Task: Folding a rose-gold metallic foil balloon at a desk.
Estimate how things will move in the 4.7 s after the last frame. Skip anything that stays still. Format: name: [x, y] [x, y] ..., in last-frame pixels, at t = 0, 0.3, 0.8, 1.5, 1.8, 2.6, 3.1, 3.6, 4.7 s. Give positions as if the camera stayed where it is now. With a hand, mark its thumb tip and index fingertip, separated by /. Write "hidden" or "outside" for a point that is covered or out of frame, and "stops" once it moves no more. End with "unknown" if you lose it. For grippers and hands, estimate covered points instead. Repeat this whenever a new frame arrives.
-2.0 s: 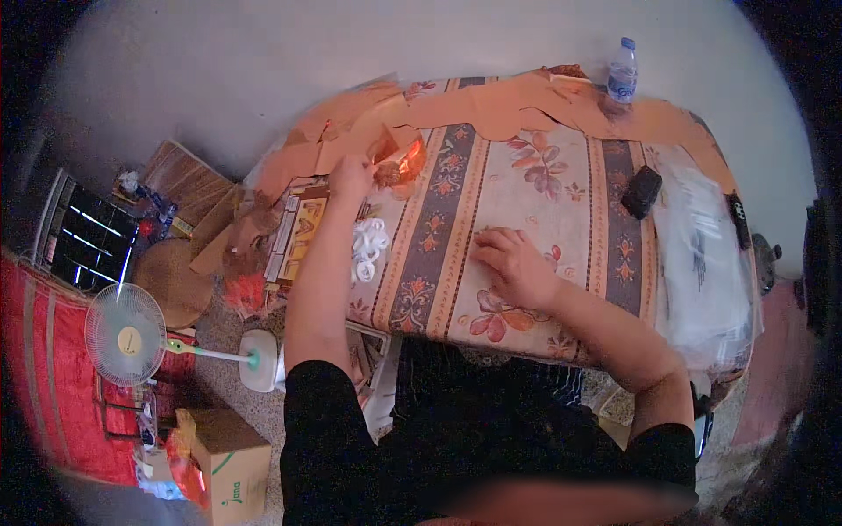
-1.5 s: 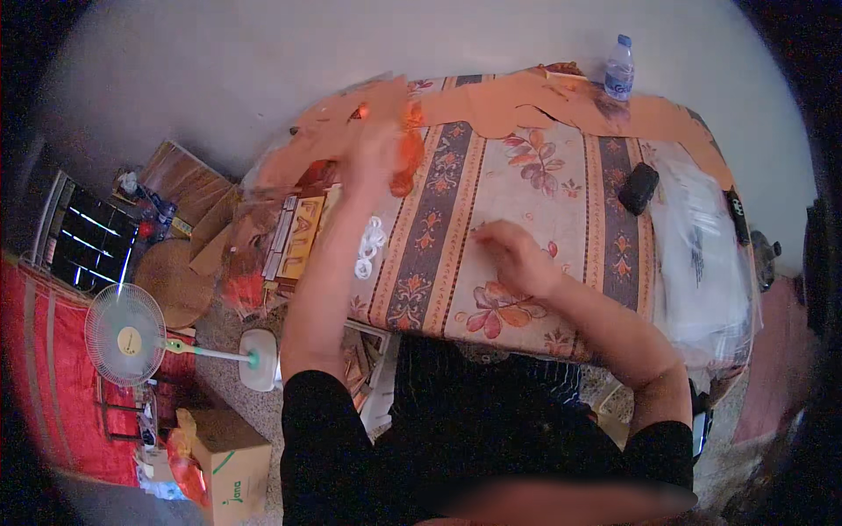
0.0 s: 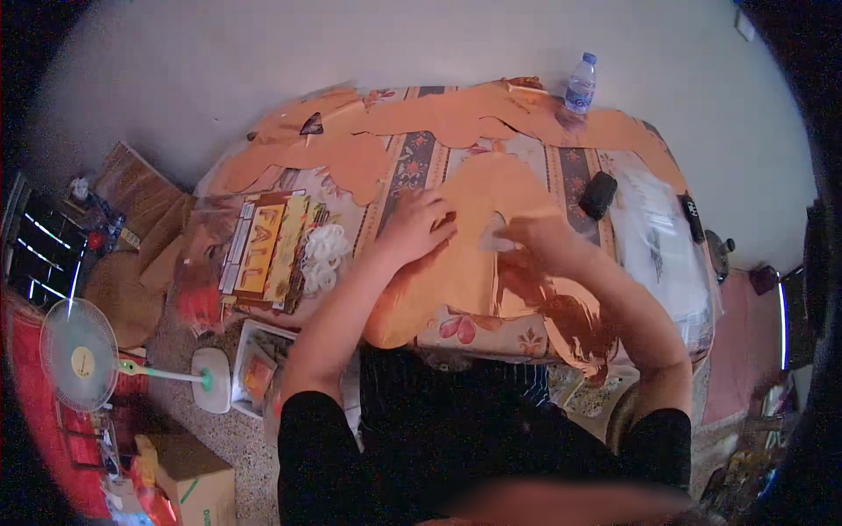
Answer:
rose-gold foil letter F balloon: [458, 112] [458, 112] [458, 112] [466, 110] [464, 111] [472, 108] [482, 92] [540, 72] [501, 203]
left hand: [453, 228]/[452, 214] [455, 230]/[452, 214] [460, 237]/[460, 215] [461, 236]/[461, 215] [458, 235]/[458, 214] [462, 234]/[464, 212] [464, 236]/[465, 216] [450, 235]/[447, 216] [453, 143]/[450, 127]
right hand: [512, 255]/[504, 242] [464, 177]/[458, 168] [399, 137]/[400, 131] [412, 137]/[415, 124] [422, 140]/[416, 133] [417, 114]/[422, 115] [507, 45]/[512, 46] [523, 13]/[518, 14] [524, 296]/[507, 275]

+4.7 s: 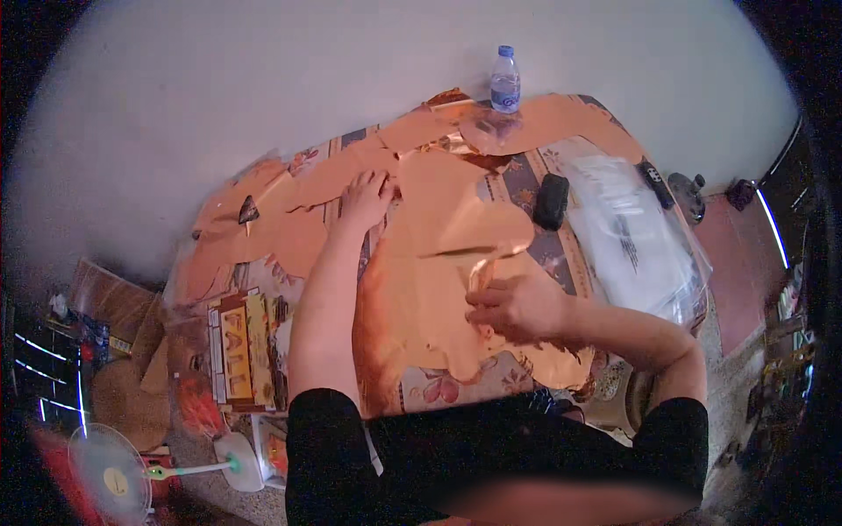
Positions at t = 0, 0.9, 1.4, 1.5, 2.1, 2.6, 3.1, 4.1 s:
rose-gold foil letter A balloon: [408, 329] [408, 329] [390, 333] [390, 333] [394, 343] stops
rose-gold foil letter F balloon: [454, 237] [460, 261] [472, 267] [473, 263] [472, 264] [474, 245] [465, 259] [463, 272]
left hand: [390, 186]/[383, 169] [388, 279]/[380, 255] [408, 402]/[398, 370] [410, 414]/[399, 382] [412, 293]/[405, 273] [425, 263]/[413, 229] [408, 276]/[396, 241] [403, 288]/[397, 258]
right hand: [500, 330]/[476, 316] [489, 329]/[464, 308] [453, 298]/[441, 266] [453, 290]/[445, 255] [451, 300]/[442, 264] [453, 276]/[444, 242] [435, 317]/[426, 272] [431, 333]/[425, 282]

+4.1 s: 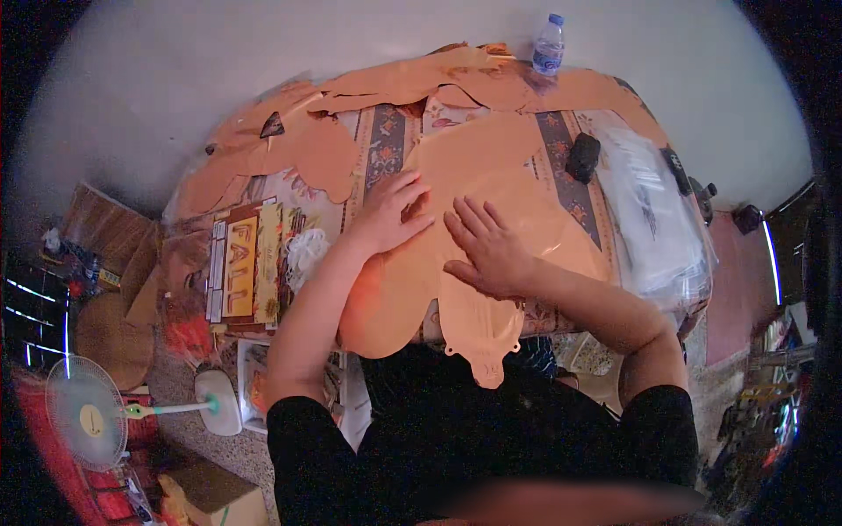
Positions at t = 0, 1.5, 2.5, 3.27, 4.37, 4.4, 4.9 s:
rose-gold foil letter L balloon: [579, 88] [579, 88] [579, 88] [579, 88] [589, 67] [587, 66] [579, 74]
left hand: [427, 216]/[424, 186] [440, 196]/[436, 164] [436, 198]/[432, 167] [448, 199]/[444, 166] [436, 203]/[431, 170] stops
right hand: [451, 265]/[452, 212] [443, 259]/[447, 204] [551, 303]/[536, 288] [567, 95]/[569, 99] [578, 71]/[579, 77] [582, 70]/[580, 76] [579, 77]/[581, 78]

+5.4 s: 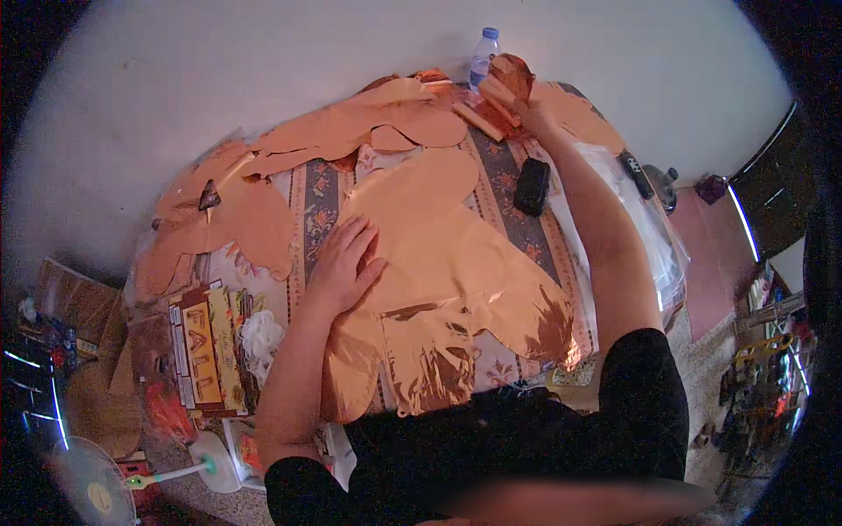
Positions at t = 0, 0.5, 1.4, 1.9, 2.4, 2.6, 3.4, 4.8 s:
right hand: [511, 98]/[514, 92] [479, 97]/[497, 69] [473, 132]/[478, 122] [476, 129]/[484, 121] [464, 130]/[471, 134] [475, 122]/[481, 125] [489, 124]/[490, 99] [482, 127]/[486, 129]

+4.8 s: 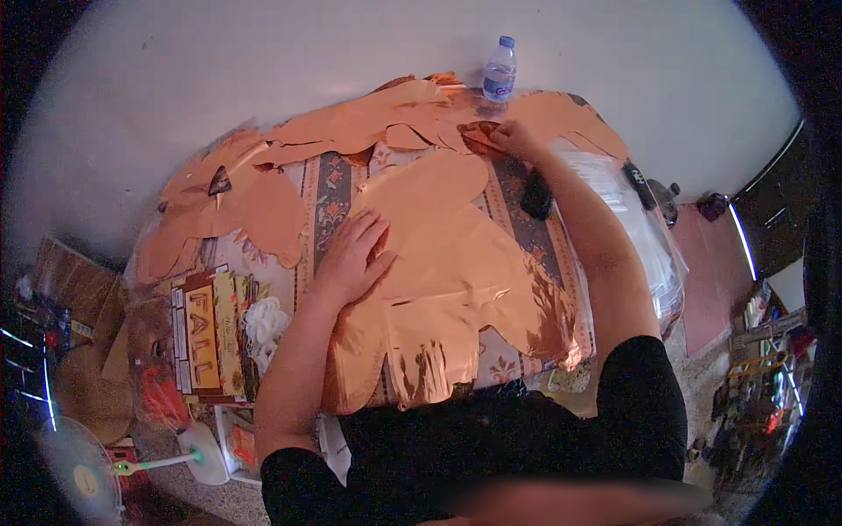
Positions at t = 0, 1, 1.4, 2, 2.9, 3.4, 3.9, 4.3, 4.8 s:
right hand: [489, 131]/[492, 134] [477, 141]/[478, 116] [489, 132]/[493, 129] [483, 123]/[485, 114] [505, 119]/[507, 129] [503, 123]/[507, 128] [489, 158]/[482, 136] [484, 148]/[478, 142] [482, 136]/[475, 128]

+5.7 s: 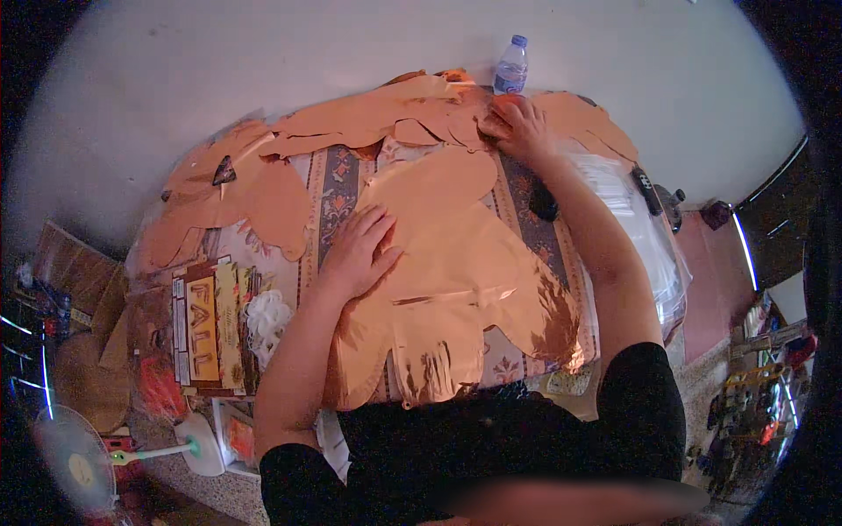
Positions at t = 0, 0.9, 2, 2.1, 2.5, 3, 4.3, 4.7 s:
rose-gold foil letter L balloon: [539, 113] [532, 113] [540, 104] [563, 93] [588, 57] [452, 139] [437, 256] [434, 265]
right hand: [498, 132]/[502, 100] [500, 127]/[502, 119] [529, 81]/[531, 79] [558, 70]/[556, 63] [624, 30]/[628, 29] [454, 172]/[442, 160] [404, 280]/[402, 225] [404, 276]/[404, 222]

